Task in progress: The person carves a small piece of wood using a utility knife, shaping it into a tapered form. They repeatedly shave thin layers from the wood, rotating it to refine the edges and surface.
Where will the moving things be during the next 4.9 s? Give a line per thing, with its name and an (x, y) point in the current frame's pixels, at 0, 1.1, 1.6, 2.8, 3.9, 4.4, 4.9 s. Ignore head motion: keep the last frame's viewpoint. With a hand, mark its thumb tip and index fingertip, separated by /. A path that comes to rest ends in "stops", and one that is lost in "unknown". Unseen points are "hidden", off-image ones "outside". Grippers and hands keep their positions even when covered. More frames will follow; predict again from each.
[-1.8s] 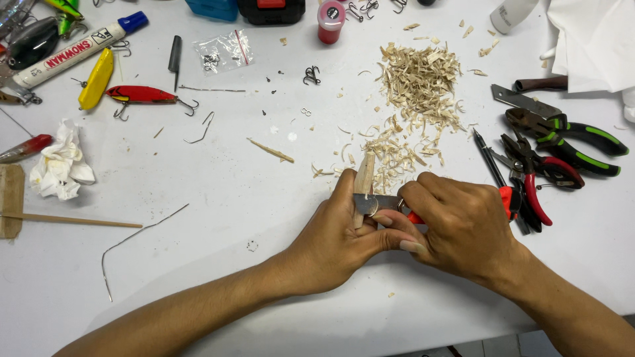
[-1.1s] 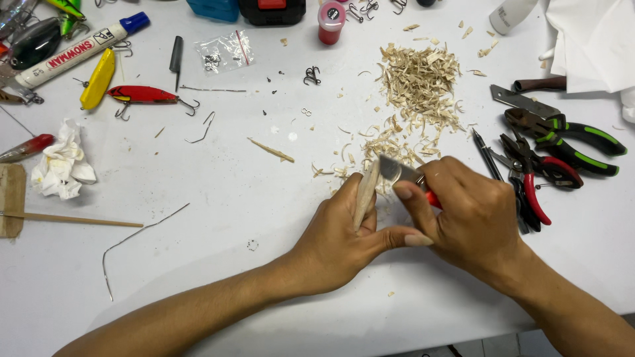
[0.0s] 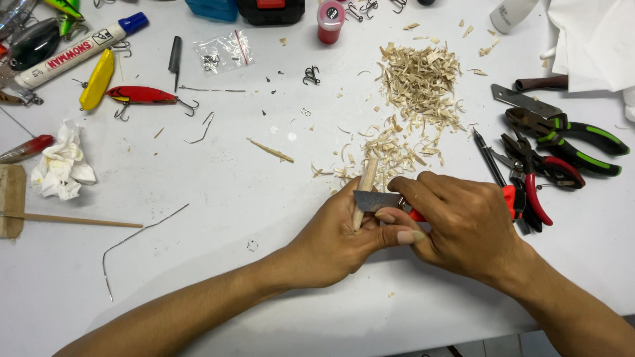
small tapered wood piece: (364, 190) (358, 194) (377, 215) (303, 169) (275, 192) (297, 214) (204, 180)
red utility knife: (424, 210) (458, 183) (452, 194) (479, 170) (458, 188) (420, 217) (446, 189)
left hand: (415, 233)/(396, 207) (328, 144)/(354, 213) (338, 147)/(384, 229) (305, 186)/(296, 162) (257, 194)/(252, 205) (280, 208)/(284, 228) (181, 195)/(203, 180)
right hand: (389, 209)/(403, 198) (429, 170)/(445, 111) (400, 192)/(395, 200) (451, 169)/(448, 117) (431, 187)/(422, 136) (400, 226)/(384, 181) (424, 194)/(419, 169)

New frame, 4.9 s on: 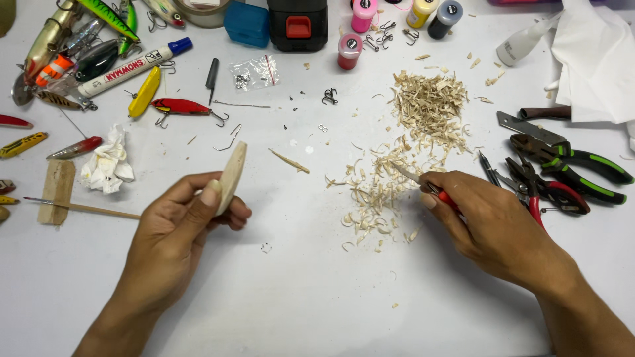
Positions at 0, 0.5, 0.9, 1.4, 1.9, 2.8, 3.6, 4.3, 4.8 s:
small tapered wood piece: (230, 178) (275, 203) (317, 202) (362, 205) (361, 196) (354, 187) (356, 195) (352, 199) (341, 197)
red utility knife: (447, 199) (471, 204) (480, 223) (466, 221) stops
left hand: (211, 190)/(229, 179) (252, 215)/(268, 203) (307, 219)/(301, 191) (347, 217)/(347, 197) (305, 204)/(331, 182) (321, 193)/(328, 177) (327, 208)/(333, 184) (323, 203)/(331, 181) (315, 192)/(323, 182)
right hand: (428, 204)/(423, 181) (442, 202)/(452, 176) (444, 222)/(472, 199) (389, 217)/(390, 157) (391, 194)/(370, 185) (387, 197)/(379, 164) (389, 205)/(377, 183) (390, 215)/(376, 191) (409, 209)/(406, 180)

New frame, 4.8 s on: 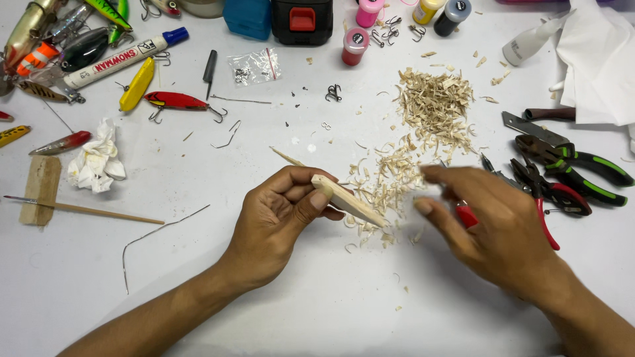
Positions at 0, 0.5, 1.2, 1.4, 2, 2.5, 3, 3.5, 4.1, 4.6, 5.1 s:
small tapered wood piece: (349, 201) (338, 199) (364, 195) (376, 193) (375, 184) (376, 195) (379, 192) (382, 194) (388, 202) stops
red utility knife: (471, 219) (478, 219) (455, 231) (442, 232) (443, 226) (462, 223) (444, 229) (449, 230) stops
left hand: (324, 196)/(330, 185) (321, 181)/(338, 163) (362, 170)/(386, 168) (369, 164)/(395, 163) (363, 159)/(388, 171) (375, 174)/(387, 202) (379, 173)/(371, 202) (439, 260)/(397, 203) (433, 257)/(395, 212) (434, 258)/(393, 215) (433, 265)/(394, 216)
right hand: (419, 213)/(416, 183) (455, 213)/(474, 180) (435, 237)/(428, 191) (406, 236)/(415, 213) (405, 226)/(415, 208) (426, 219)/(433, 199) (402, 231)/(413, 210) (412, 227)/(421, 211) (408, 229)/(425, 213) (410, 232)/(426, 217) (407, 240)/(425, 223)

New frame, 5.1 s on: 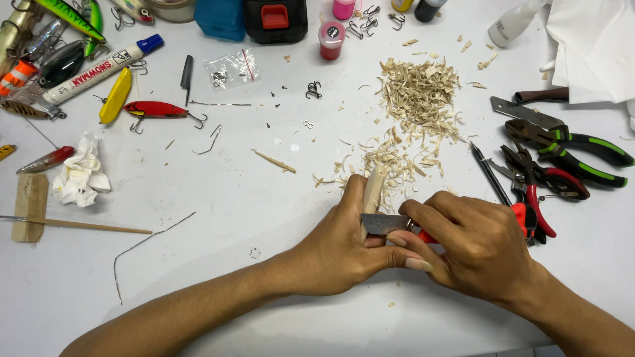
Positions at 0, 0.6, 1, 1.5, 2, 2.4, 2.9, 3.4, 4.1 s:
red utility knife: (432, 231) (432, 232) (436, 228) (438, 226) (437, 227) (438, 224) (451, 213) (431, 229) (436, 223)
left hand: (417, 263)/(377, 214) (418, 260)/(382, 214) (419, 255)/(381, 221) (417, 244)/(387, 214) (420, 256)/(389, 214) (415, 240)/(388, 218) (421, 238)/(380, 220) (424, 268)/(368, 210) (420, 252)/(369, 222)
right hand: (393, 238)/(411, 219) (393, 237)/(410, 217) (396, 228)/(415, 213) (400, 222)/(417, 205) (398, 229)/(416, 211) (398, 221)/(415, 206) (420, 198)/(429, 186) (394, 233)/(410, 215) (398, 221)/(414, 204)

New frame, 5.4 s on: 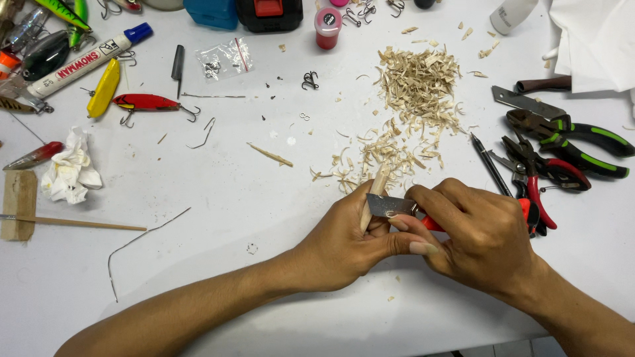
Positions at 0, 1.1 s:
left hand: (423, 245)/(406, 211) (424, 232)/(385, 224)
right hand: (399, 223)/(415, 201) (403, 203)/(417, 202)

